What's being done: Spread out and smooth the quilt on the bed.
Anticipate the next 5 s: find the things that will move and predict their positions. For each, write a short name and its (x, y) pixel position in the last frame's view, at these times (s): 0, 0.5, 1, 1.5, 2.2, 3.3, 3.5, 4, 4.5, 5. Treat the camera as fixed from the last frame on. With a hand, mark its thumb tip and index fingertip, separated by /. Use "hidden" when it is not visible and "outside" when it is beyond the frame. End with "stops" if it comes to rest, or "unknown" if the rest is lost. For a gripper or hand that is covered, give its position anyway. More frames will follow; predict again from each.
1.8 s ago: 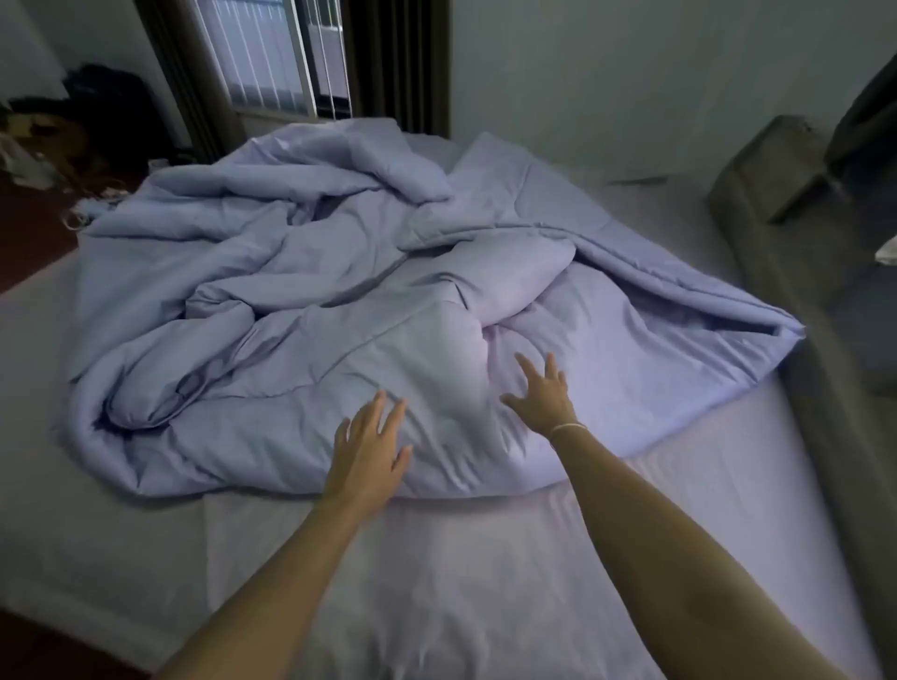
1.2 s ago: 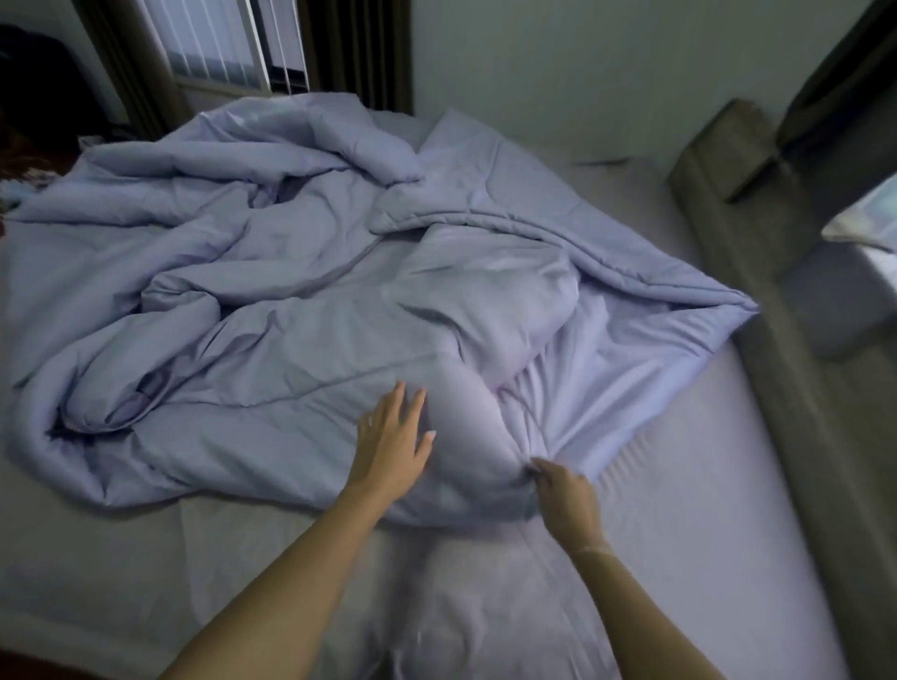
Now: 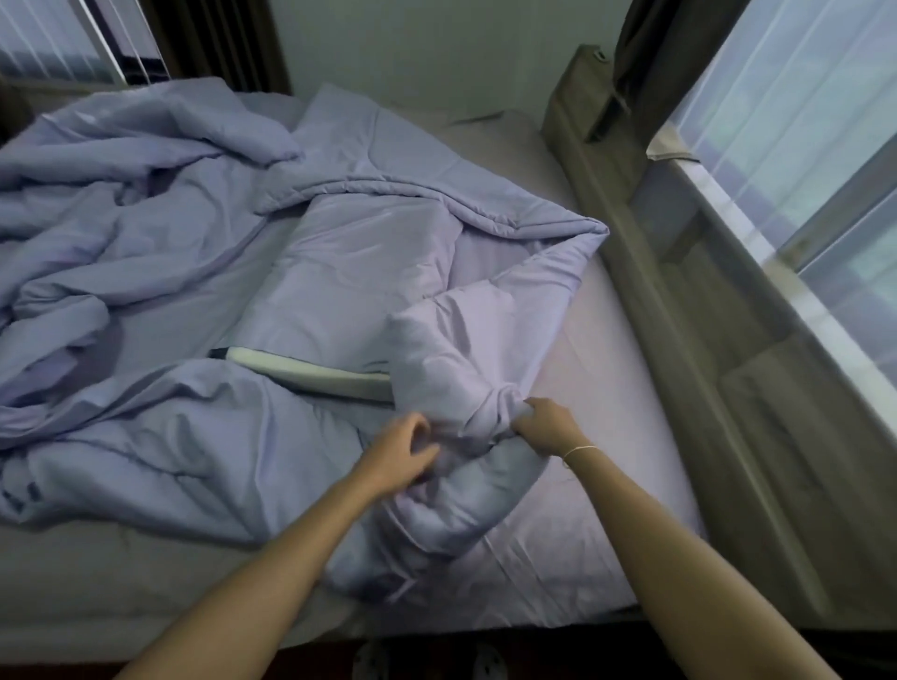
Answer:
lavender quilt: (245, 329) (357, 396) (381, 417) (458, 459) (447, 434) (374, 429) (374, 429) (280, 421) (306, 296) (306, 296)
left hand: (442, 451)/(430, 437) (562, 483)/(564, 486) (480, 520)/(467, 512) (506, 558)/(492, 555) (464, 534)/(471, 529) (301, 565)/(284, 532) (254, 565)/(234, 526) outside/(23, 661) outside outside
right hand: (510, 423)/(518, 414) (620, 494)/(619, 501) (575, 526)/(574, 470) (770, 627)/(758, 594) (655, 534)/(638, 508) (461, 511)/(455, 466) (374, 515)/(373, 469) (201, 536)/(202, 485) (39, 493)/(53, 441) outside

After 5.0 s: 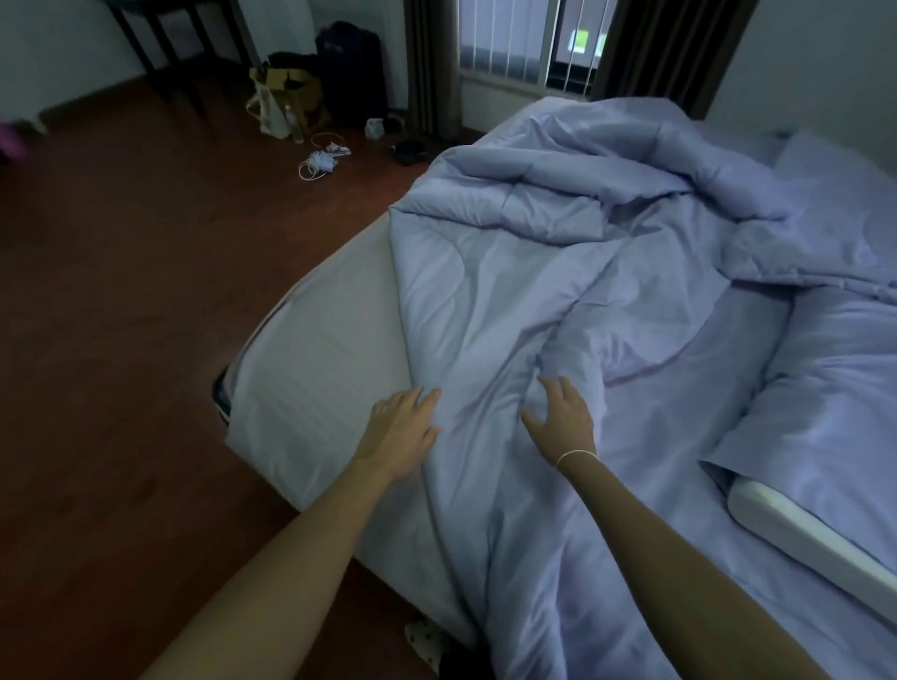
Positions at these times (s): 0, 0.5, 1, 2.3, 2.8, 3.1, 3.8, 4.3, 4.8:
lavender quilt: (645, 344) (645, 344) (537, 295) (480, 347) (487, 346) (489, 360) (372, 302) (286, 291) (277, 289)
left hand: (444, 421)/(436, 388) (406, 332)/(407, 309) (344, 313)/(352, 291) (401, 368)/(413, 334) (336, 356)/(340, 358) (380, 401)/(393, 368) (260, 298)/(276, 295) (244, 227)/(269, 214) (78, 238)/(94, 231)
right hand: (524, 410)/(543, 378) (465, 342)/(498, 316) (430, 364)/(442, 356) (470, 416)/(519, 408) (483, 420)/(499, 429) (487, 469)/(540, 444) (329, 287)/(320, 269) (234, 244)/(251, 235) (200, 302)/(241, 299)

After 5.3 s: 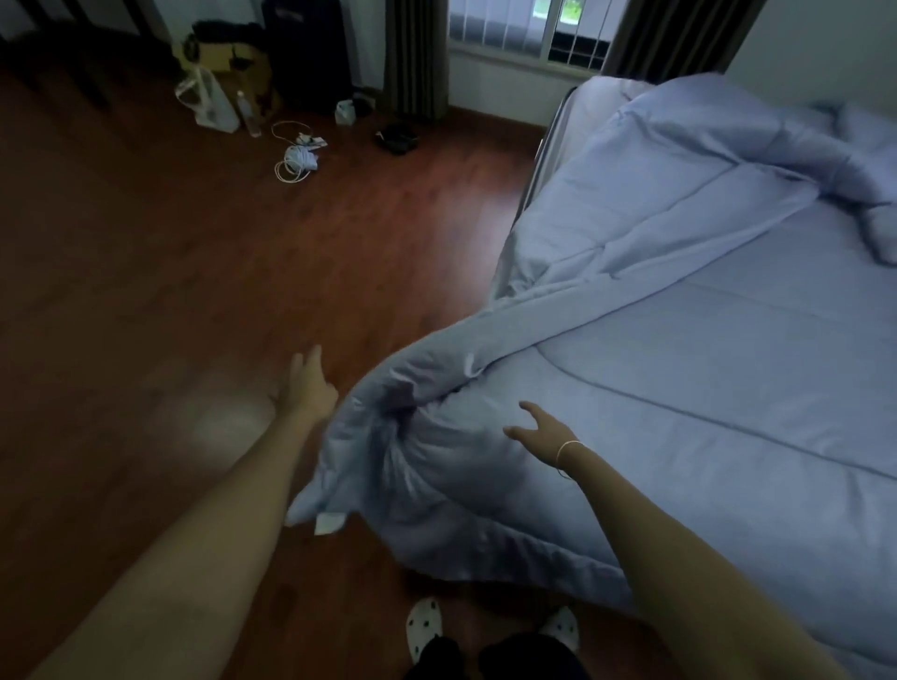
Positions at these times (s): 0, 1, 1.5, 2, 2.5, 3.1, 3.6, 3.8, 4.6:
lavender quilt: (687, 365) (687, 365) (685, 331) (659, 306) (762, 337) (762, 337) (762, 337) (762, 337) (707, 284)
left hand: (326, 387)/(313, 346) (431, 307)/(431, 280) (385, 253)/(394, 236) (392, 208)/(400, 195) (459, 147)/(471, 141) (521, 85)/(535, 80) (584, 71)/(599, 68) (587, 78)/(601, 78) (639, 84)/(653, 87)
right hand: (505, 427)/(521, 402) (539, 324)/(566, 313) (523, 272)/(549, 272) (458, 227)/(476, 228) (523, 182)/(536, 184) (557, 130)/(585, 139) (607, 121)/(627, 140) (646, 123)/(667, 140) (601, 104)/(596, 117)

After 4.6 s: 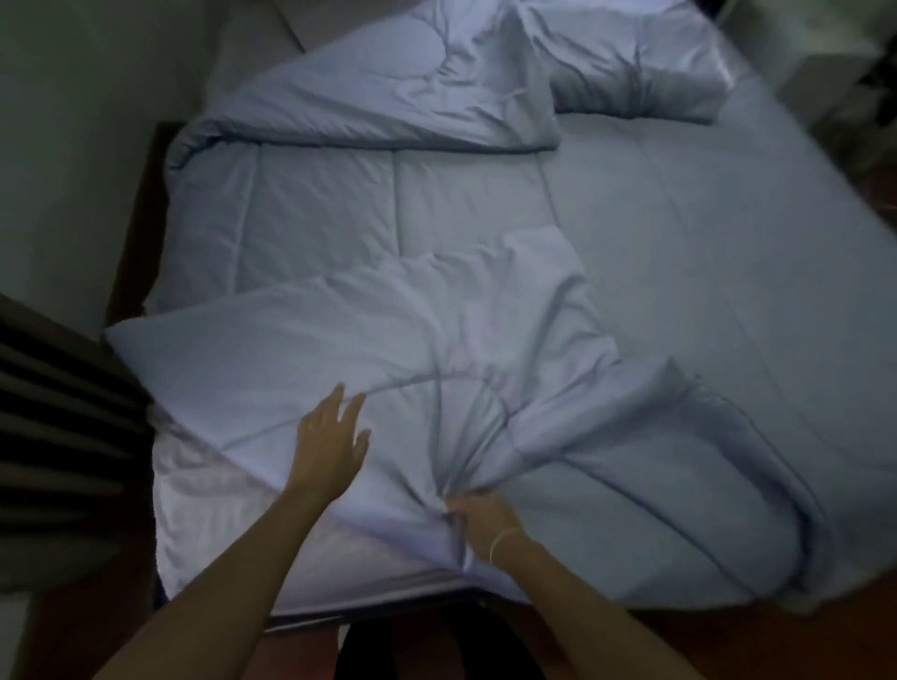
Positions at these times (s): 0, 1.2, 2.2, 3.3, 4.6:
lavender quilt: (533, 294) (511, 314) (497, 338) (448, 364) (548, 281)
left hand: (365, 438)/(356, 406) (401, 477)/(399, 447) outside (139, 585)/(142, 552) outside
right hand: (451, 505)/(446, 506) (545, 451)/(548, 447) outside (249, 585)/(276, 517) (115, 411)/(169, 377)

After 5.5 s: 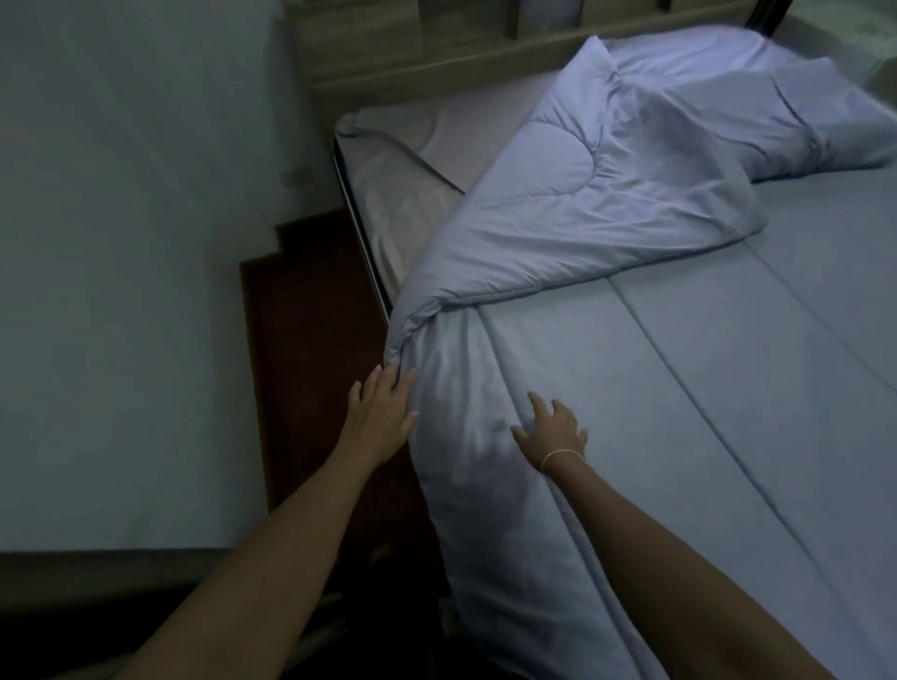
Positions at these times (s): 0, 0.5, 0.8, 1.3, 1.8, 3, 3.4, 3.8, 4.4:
lavender quilt: (659, 336) (659, 336) (659, 336) (622, 222) (596, 209) (559, 202) (547, 202) (550, 169) (451, 75)
left hand: (418, 407)/(408, 364) (376, 286)/(375, 255) (352, 235)/(355, 208) (352, 190)/(359, 173) (393, 151)/(405, 136) (449, 159)/(444, 158) (418, 142)/(431, 152) (443, 115)/(470, 83) (311, 95)/(312, 100)
right hand: (514, 424)/(534, 392) (474, 304)/(501, 289) (467, 250)/(496, 243) (480, 227)/(523, 217) (441, 200)/(457, 203) (474, 212)/(497, 222) (467, 196)/(483, 195) (467, 94)/(483, 85) (376, 107)/(396, 109)

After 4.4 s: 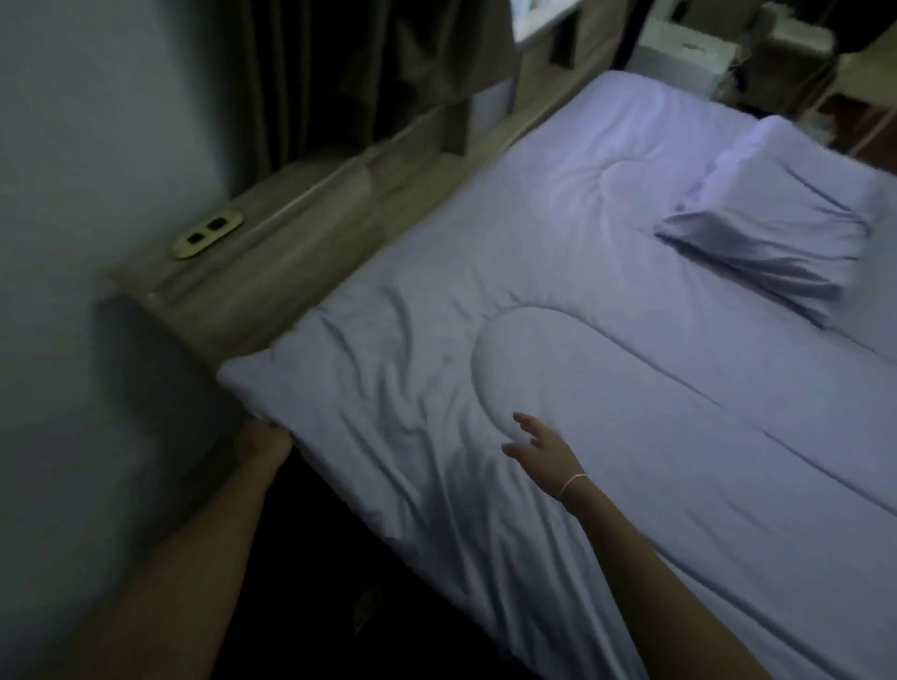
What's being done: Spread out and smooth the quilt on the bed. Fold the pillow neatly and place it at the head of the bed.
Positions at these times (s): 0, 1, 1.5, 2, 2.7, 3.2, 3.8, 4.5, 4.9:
lavender quilt: (645, 365) (551, 329) (535, 339) (529, 378) (532, 378) (571, 393) (764, 409) stops
left hand: (281, 427)/(273, 423) (267, 408)/(250, 425) (255, 432)/(251, 450) (259, 429)/(269, 436) (275, 453)/(278, 440) (294, 437)/(298, 435) (334, 433)/(357, 387) (529, 442)/(568, 395) (688, 633)/(743, 581)
right hand: (503, 446)/(512, 416) (395, 435)/(397, 395) (364, 356)/(375, 328) (330, 383)/(343, 352) (332, 440)/(358, 391) (398, 481)/(423, 420) (432, 483)/(468, 436) (673, 609)/(750, 619) outside

